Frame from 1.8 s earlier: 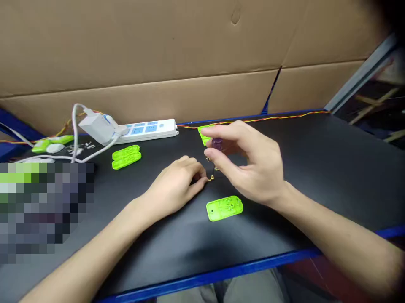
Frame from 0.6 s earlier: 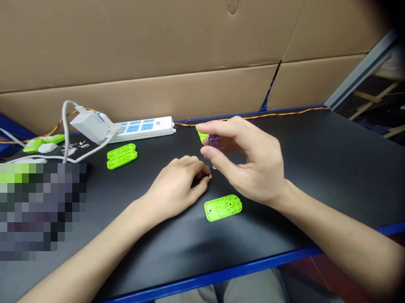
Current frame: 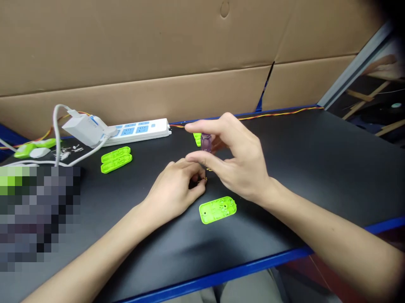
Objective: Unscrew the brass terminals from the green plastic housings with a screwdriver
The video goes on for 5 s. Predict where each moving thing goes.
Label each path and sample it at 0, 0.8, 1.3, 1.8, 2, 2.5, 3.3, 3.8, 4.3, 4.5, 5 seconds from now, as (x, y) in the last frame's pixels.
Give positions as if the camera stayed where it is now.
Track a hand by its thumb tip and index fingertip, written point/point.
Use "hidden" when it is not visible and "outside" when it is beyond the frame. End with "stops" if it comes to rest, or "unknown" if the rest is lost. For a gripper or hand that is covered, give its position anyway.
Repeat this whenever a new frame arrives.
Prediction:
right hand: (191, 155)/(187, 133) (204, 140)/(185, 121) (200, 146)/(181, 124) (207, 145)/(181, 120) (192, 151)/(186, 136) (193, 151)/(193, 133) (204, 143)/(193, 126) (198, 151)/(192, 132) (199, 154)/(191, 136) (198, 154)/(191, 139) (200, 151)/(199, 139)

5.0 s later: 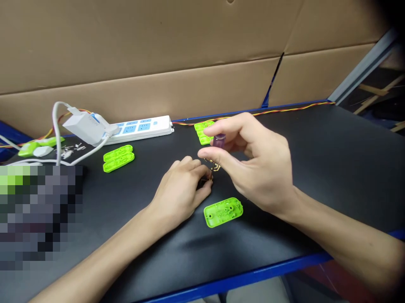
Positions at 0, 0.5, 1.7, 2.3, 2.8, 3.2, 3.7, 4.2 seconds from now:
purple and red screwdriver: (217, 151) (249, 124) (245, 130) (249, 128) (228, 135) (226, 136) (219, 149) (226, 142)
brass terminal: (211, 178) (220, 189) hidden (225, 201) (231, 204) (228, 202) stops
left hand: (210, 181)/(212, 181) (220, 190)/(220, 192) (229, 225)/(224, 212) (229, 222)/(214, 211) (237, 230)/(220, 213) (223, 194)/(207, 187) (203, 177)/(202, 177) (207, 183)/(201, 184)
right hand: (205, 150)/(206, 137) (252, 103)/(254, 89) (245, 112)/(239, 103) (251, 106)/(247, 96) (229, 126)/(229, 116) (227, 127)/(228, 117) (220, 144)/(222, 131) (227, 131)/(226, 122)

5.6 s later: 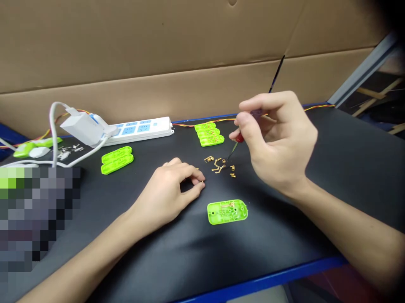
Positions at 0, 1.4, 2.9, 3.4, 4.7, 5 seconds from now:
purple and red screwdriver: (240, 136) (221, 154) (206, 155) (204, 153) (209, 157) (210, 156)
left hand: (202, 184)/(203, 184) (206, 184)/(206, 185) (206, 185)/(207, 189) (205, 185)/(205, 190) (199, 174)/(207, 172) (196, 185)/(198, 185)
right hand: (241, 121)/(242, 109) (224, 140)/(223, 131) (213, 145)/(188, 121) (205, 150)/(184, 117) (211, 150)/(188, 123) (214, 147)/(187, 123)

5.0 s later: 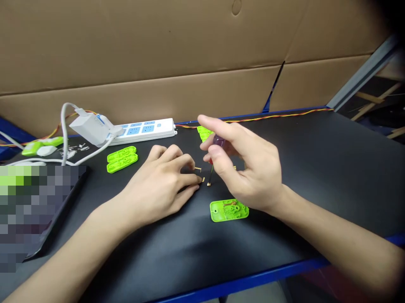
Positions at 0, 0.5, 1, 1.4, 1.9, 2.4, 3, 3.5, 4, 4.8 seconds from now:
left hand: (199, 184)/(200, 184) (203, 184)/(204, 184) (204, 181)/(207, 182) (208, 181)/(208, 181) (208, 178)/(206, 179) (206, 179)/(206, 177) (208, 181)/(207, 180) (205, 179)/(206, 179) (207, 183)/(206, 184) (207, 183)/(205, 187)
right hand: (218, 148)/(194, 125) (216, 151)/(196, 123) (217, 149)/(195, 123) (217, 147)/(198, 121) (217, 145)/(200, 115) (216, 144)/(202, 115) (216, 141)/(202, 115) (215, 142)/(201, 114) (217, 142)/(200, 114) (210, 142)/(191, 125)

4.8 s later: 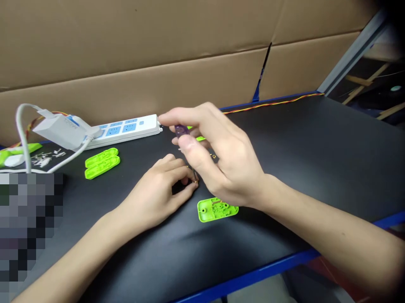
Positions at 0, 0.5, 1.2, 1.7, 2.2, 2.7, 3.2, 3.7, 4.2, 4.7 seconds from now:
right hand: (184, 138)/(162, 121) (190, 139)/(161, 109) (165, 163)/(158, 132) (176, 149)/(158, 128) (180, 152)/(160, 123) (182, 149)/(162, 117) (181, 149)/(161, 119) (179, 151)/(155, 127) (188, 142)/(156, 114) (184, 142)/(156, 122)

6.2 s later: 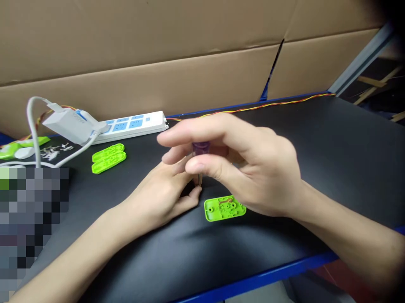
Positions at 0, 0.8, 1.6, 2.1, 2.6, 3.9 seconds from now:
purple and red screwdriver: (201, 156) (217, 138) (234, 129) (235, 132) (235, 132) (246, 120)
green plastic housing: (225, 209) (225, 209) (226, 204) (226, 202) (229, 197) (229, 199)
brass terminal: (199, 186) (197, 184) (232, 210) (233, 204) (234, 198) (233, 202)
left hand: (196, 187)/(204, 176) (196, 186)/(196, 188) (235, 210)/(230, 213) (234, 209)/(234, 215) (227, 213)/(230, 204) (219, 203)/(228, 203)
right hand: (191, 160)/(156, 154) (212, 127)/(201, 99) (231, 106)/(222, 94) (230, 110)/(222, 98) (230, 111)/(220, 102) (246, 92)/(239, 79)

